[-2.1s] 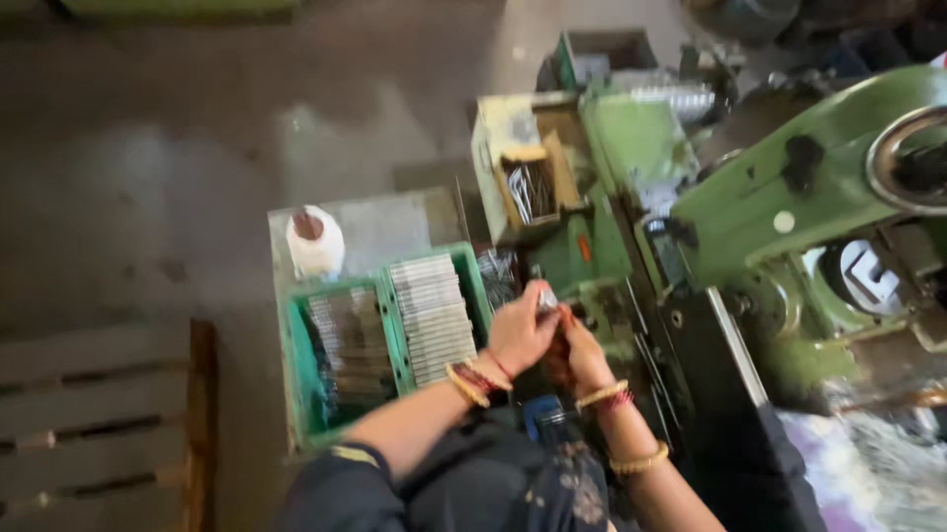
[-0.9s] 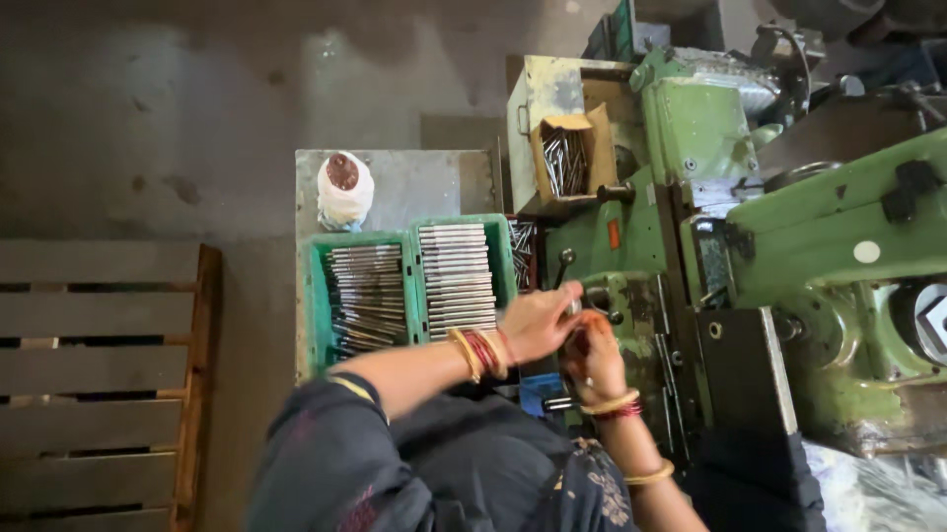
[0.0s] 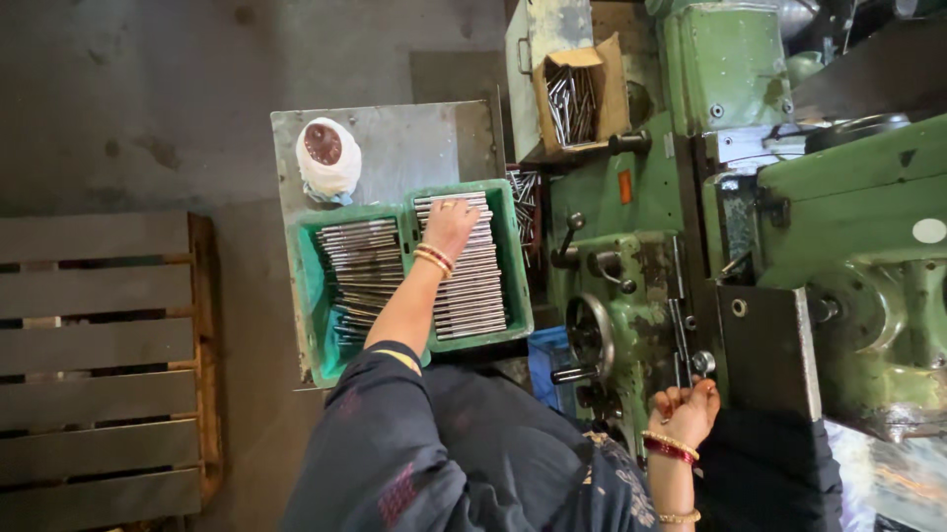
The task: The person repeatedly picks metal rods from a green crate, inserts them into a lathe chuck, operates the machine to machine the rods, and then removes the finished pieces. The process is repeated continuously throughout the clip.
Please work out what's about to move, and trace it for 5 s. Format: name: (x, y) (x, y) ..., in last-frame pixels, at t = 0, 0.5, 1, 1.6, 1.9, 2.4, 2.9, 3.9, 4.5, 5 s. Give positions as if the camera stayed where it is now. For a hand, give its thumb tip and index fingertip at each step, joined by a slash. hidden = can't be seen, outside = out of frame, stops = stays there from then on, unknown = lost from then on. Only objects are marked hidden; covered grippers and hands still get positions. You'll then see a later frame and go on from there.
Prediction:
steel rod: hidden hidden (383, 298) (623, 313) (594, 340) (657, 396) (717, 436) (636, 394) (625, 406) (729, 508)
metal lathe dog clamp: (703, 362) (704, 363) (698, 358) (652, 286) (647, 302) (666, 401) (677, 451) (640, 395) (628, 405) (733, 510)
small hex key: (691, 383) (672, 421) (667, 417) (629, 354) (650, 316) hidden hidden outside outside hidden
left hand: (473, 215)/(477, 211) (399, 320)/(406, 310) (395, 291)/(398, 290) (644, 301)/(667, 271) (643, 323)/(656, 303) (686, 443)/(705, 427) (718, 494)/(712, 478) (672, 406)/(641, 395) (659, 421)/(628, 408) outside/(740, 511)
right hand: (714, 380)/(698, 379) (715, 382)/(700, 381) (712, 376)/(695, 374) (658, 304)/(639, 306) (668, 329)/(651, 329) (655, 398)/(643, 399) (658, 435)/(620, 438) outside outside outside

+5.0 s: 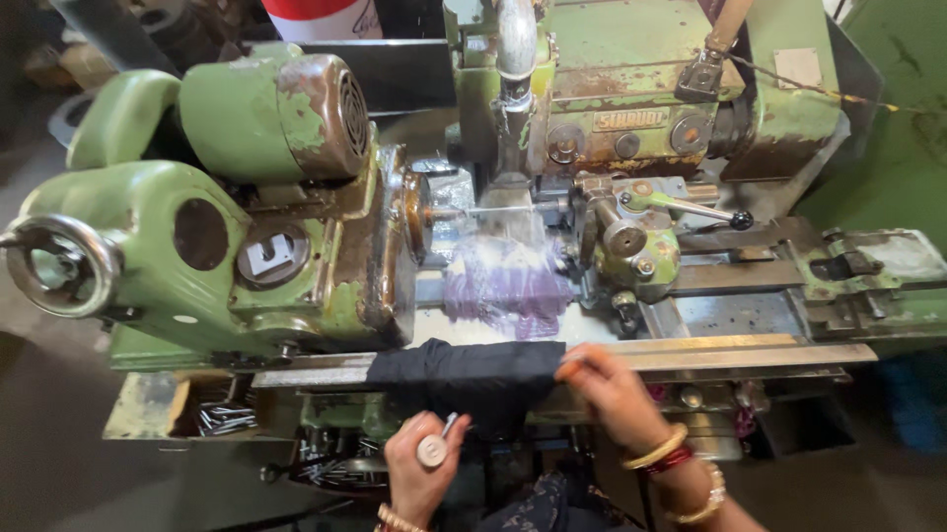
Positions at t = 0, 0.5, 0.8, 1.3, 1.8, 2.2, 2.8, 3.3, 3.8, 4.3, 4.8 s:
steel rod: (429, 457) (513, 244) (510, 225) (515, 227) (510, 227) (503, 221) (525, 235) (524, 233) (504, 217) stops
steel rod: (488, 210) (488, 210) (508, 205) (510, 199) (506, 201) (495, 202) (517, 240) (507, 238) (483, 221) (484, 220) (495, 221)
metal lathe dog clamp: (432, 451) (483, 276) (501, 215) (496, 209) (494, 208) (476, 206) (492, 224) (493, 219) (474, 214) stops
tailstock lever with black knob: (695, 208) (692, 209) (686, 214) (691, 214) (694, 214) (685, 215) (692, 214) (691, 212) (696, 212) (693, 212) (680, 226)
left hand: (465, 417)/(436, 442) (513, 173)/(516, 183) (508, 197)/(511, 208) (503, 198)/(505, 204) (503, 198)/(508, 207) (480, 184)/(488, 198) (498, 202)/(508, 215) (501, 204)/(504, 212) (472, 198)/(486, 197) (473, 201)/(485, 200) (469, 205)/(479, 200)
right hand: (568, 367)/(565, 375) (738, 194)/(737, 187) (729, 231)/(722, 217) (734, 229)/(727, 219) (736, 233)/(728, 221) (726, 229)/(719, 232) (733, 224)/(732, 222) (739, 224)/(737, 218) (745, 223)/(743, 216) (740, 219)/(736, 225) (719, 251)/(726, 248)

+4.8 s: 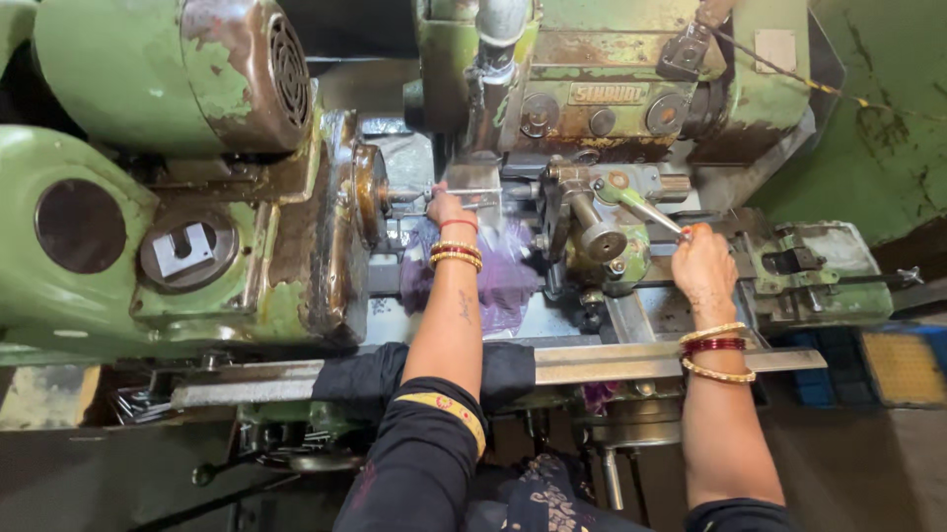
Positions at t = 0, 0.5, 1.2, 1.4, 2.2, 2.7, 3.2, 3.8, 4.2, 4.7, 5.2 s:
steel rod: (466, 207) (459, 209) (495, 241) (329, 293) outside outside outside hidden hidden hidden hidden
steel rod: hidden hidden hidden hidden hidden hidden hidden hidden outside (214, 493) (238, 514)
metal lathe dog clamp: hidden hidden hidden (353, 283) outside outside (298, 381) (351, 373) (321, 387) (205, 458) (207, 460)
small hex key: hidden hidden hidden hidden (204, 505) hidden hidden hidden hidden hidden (300, 451)
left hand: (430, 176)/(440, 170) (432, 178)/(439, 179) (507, 226)/(499, 221) (372, 303)/(340, 281) outside outside outside outside outside (211, 476)/(192, 460) (212, 477)/(196, 453)
right hand: (683, 238)/(689, 234) (708, 230)/(708, 198) (697, 388)/(698, 374) (618, 409)/(612, 398) (207, 494)/(212, 503) (214, 507)/(213, 513) (313, 378)/(319, 382) (367, 371)/(372, 376) (334, 378)/(337, 383) (222, 443)/(225, 461) (236, 439)/(242, 462)

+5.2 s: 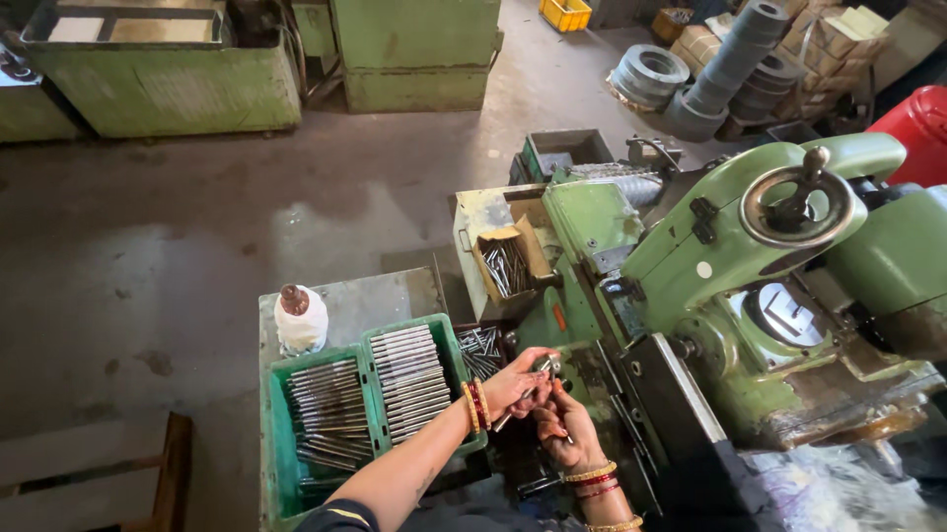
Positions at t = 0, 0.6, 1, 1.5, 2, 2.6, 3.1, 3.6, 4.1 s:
steel rod: (518, 402) (542, 378) (525, 380) (523, 384) (440, 402) (466, 404) (480, 399) (477, 406) (479, 408)
metal lathe dog clamp: (547, 365) (558, 368) (543, 384) (537, 391) (444, 399) (471, 402) (485, 398) (482, 405) (482, 406)
small hex key: (565, 433) hidden hidden hidden (635, 459) (649, 459) (650, 457) (651, 465) (647, 467)
left hand: (545, 376)/(555, 357) (568, 375)/(562, 362) (551, 392)/(541, 375) (549, 387)/(528, 381) (468, 396)/(443, 406) (491, 402)/(470, 404) (503, 398)/(482, 398) (500, 406)/(481, 404) (501, 409)/(480, 407)
right hand: (559, 377)/(548, 389) (577, 371)/(569, 379) (547, 391)/(534, 421) (567, 384)/(548, 416) (628, 445)/(615, 448) (643, 450)/(631, 450) (645, 454)/(633, 452) (644, 459)/(632, 458) (644, 464)/(632, 463)

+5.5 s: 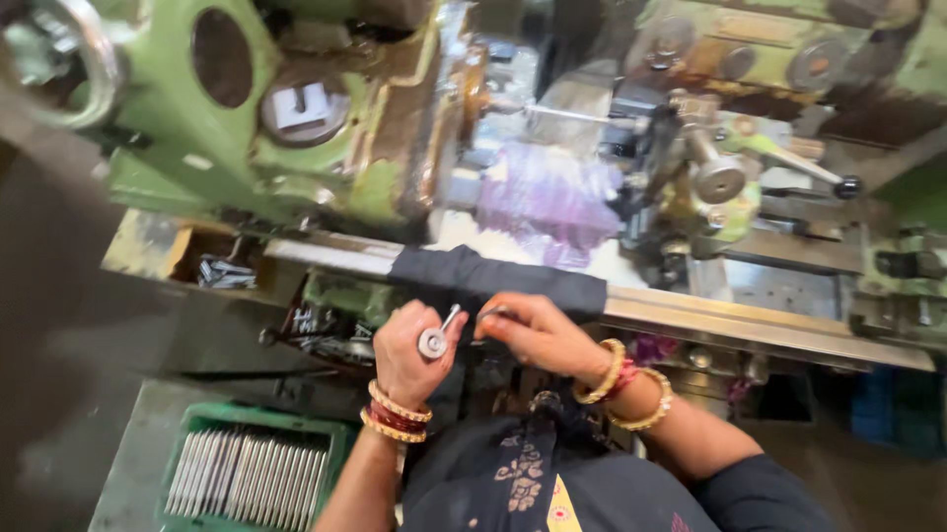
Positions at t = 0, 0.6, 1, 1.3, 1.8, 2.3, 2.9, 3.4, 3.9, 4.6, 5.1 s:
steel rod: (565, 115) (565, 115) (583, 114) (595, 115) (587, 112) (573, 125) (578, 131) (577, 129) (578, 127) (603, 153) (354, 225)
steel rod: (429, 346) (568, 127) (574, 125) (577, 122) (578, 125) (590, 116) (583, 120) (584, 112) (587, 110) (580, 106) (580, 106)
metal lathe dog clamp: (530, 109) (530, 109) (535, 109) (538, 108) (541, 108) hidden hidden hidden hidden hidden (376, 207)
metal lathe dog clamp: (434, 341) (558, 111) (565, 108) (565, 107) (569, 104) (551, 92) (546, 102) stops
tailstock lever with black knob: (799, 163) (803, 165) (788, 169) (791, 169) (799, 167) (779, 172) (802, 163) (797, 161) (790, 173) (812, 155) (812, 155)
left hand: (464, 313)/(434, 337) (570, 96)/(568, 111) (573, 103)/(566, 120) (575, 103)/(576, 110) (577, 99)/(581, 110) (558, 82)/(563, 101) (546, 82)/(555, 92) (544, 83)/(556, 88) (539, 90)/(549, 91) (615, 150)/(601, 149) (385, 220)/(365, 203)
right hand: (490, 323)/(483, 332) (865, 168)/(876, 145) (828, 198)/(827, 183) (830, 195)/(829, 184) (836, 192)/(832, 184) (815, 205)/(816, 209) (841, 179)/(836, 187) (835, 181)/(831, 190) (818, 212)/(821, 203) (805, 365)/(813, 359) (931, 299)/outside

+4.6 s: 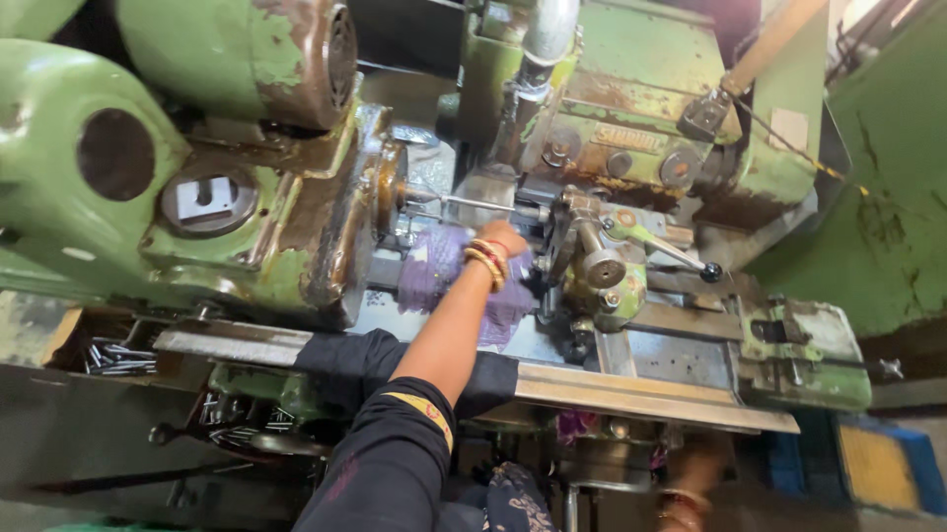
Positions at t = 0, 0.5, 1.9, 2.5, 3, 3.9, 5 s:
steel rod: (503, 244) (249, 321) outside (206, 493) outside hidden hidden
metal lathe dog clamp: hidden (272, 303) outside (178, 399) (290, 361) (307, 366) (261, 406)
left hand: (519, 238)/(507, 236) (276, 317)/(255, 301) outside/(179, 529) (206, 494)/(184, 494) outside outside outside
right hand: (699, 433)/(706, 426) (776, 371)/(812, 359) (226, 505)/(235, 513) (194, 400)/(197, 406) (312, 357)/(315, 368) (328, 361)/(333, 373) (280, 404)/(277, 415)

